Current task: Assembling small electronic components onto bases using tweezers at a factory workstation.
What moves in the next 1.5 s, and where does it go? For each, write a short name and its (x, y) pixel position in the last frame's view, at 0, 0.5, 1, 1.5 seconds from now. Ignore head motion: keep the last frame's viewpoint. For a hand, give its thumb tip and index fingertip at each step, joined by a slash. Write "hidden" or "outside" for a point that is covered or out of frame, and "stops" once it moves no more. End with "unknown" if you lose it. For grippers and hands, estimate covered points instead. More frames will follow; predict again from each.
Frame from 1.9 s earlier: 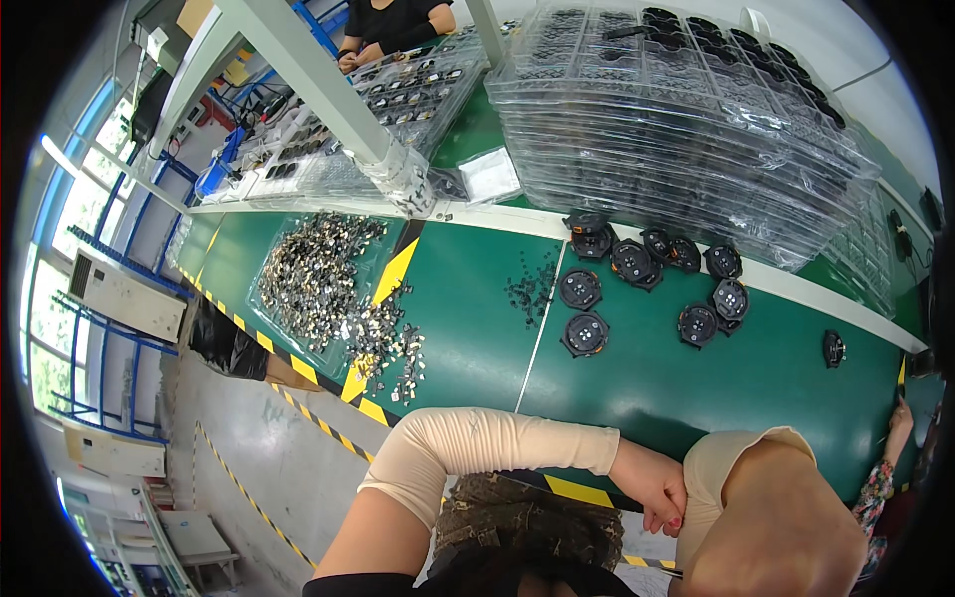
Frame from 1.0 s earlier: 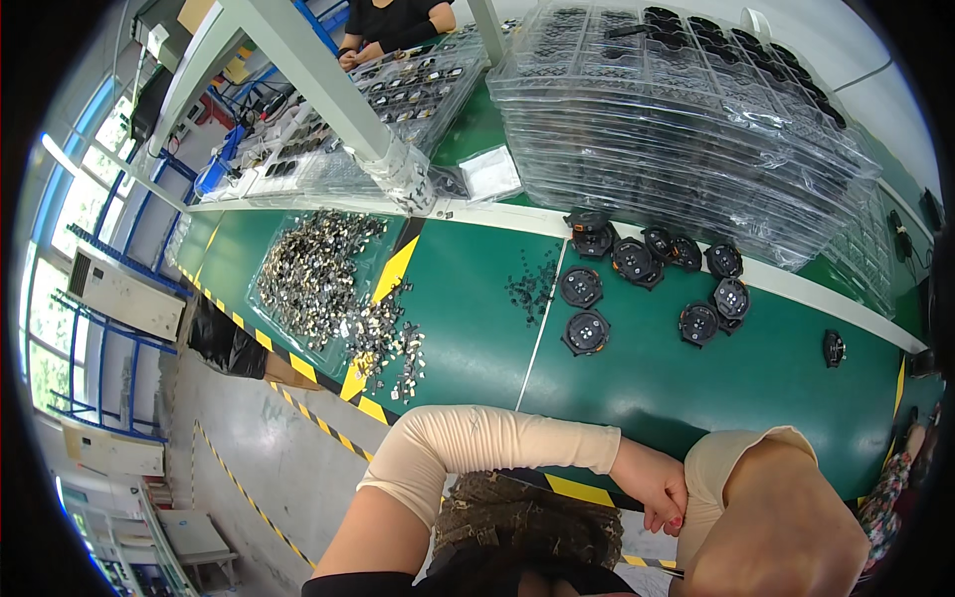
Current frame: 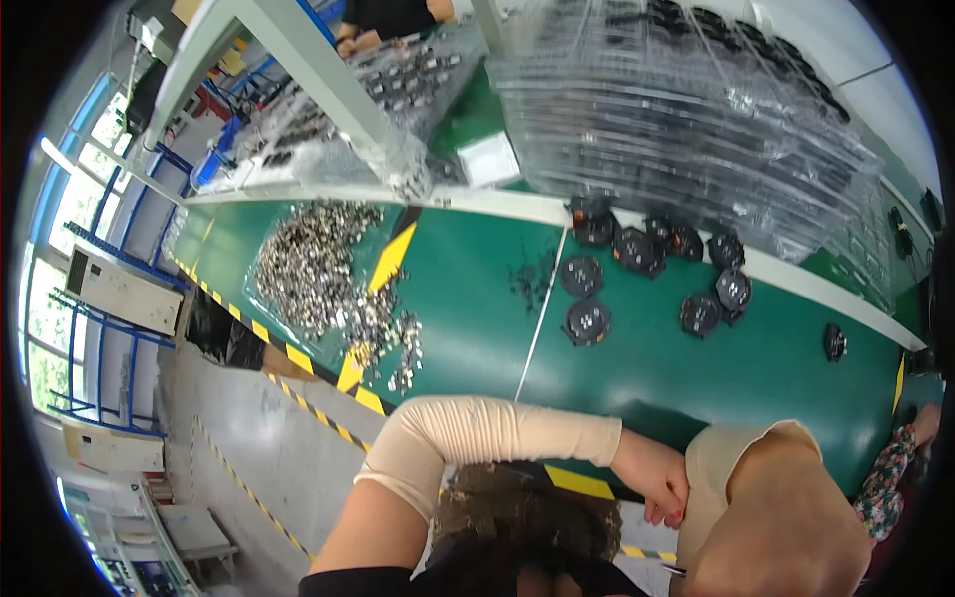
metal tweezers: hidden hidden (590, 327) (587, 368)
round black watch base: (580, 275) (580, 275) (581, 274) (607, 275)
left hand: (676, 516)/(671, 525) (638, 562)/(651, 555) (514, 502)/(525, 487) outside

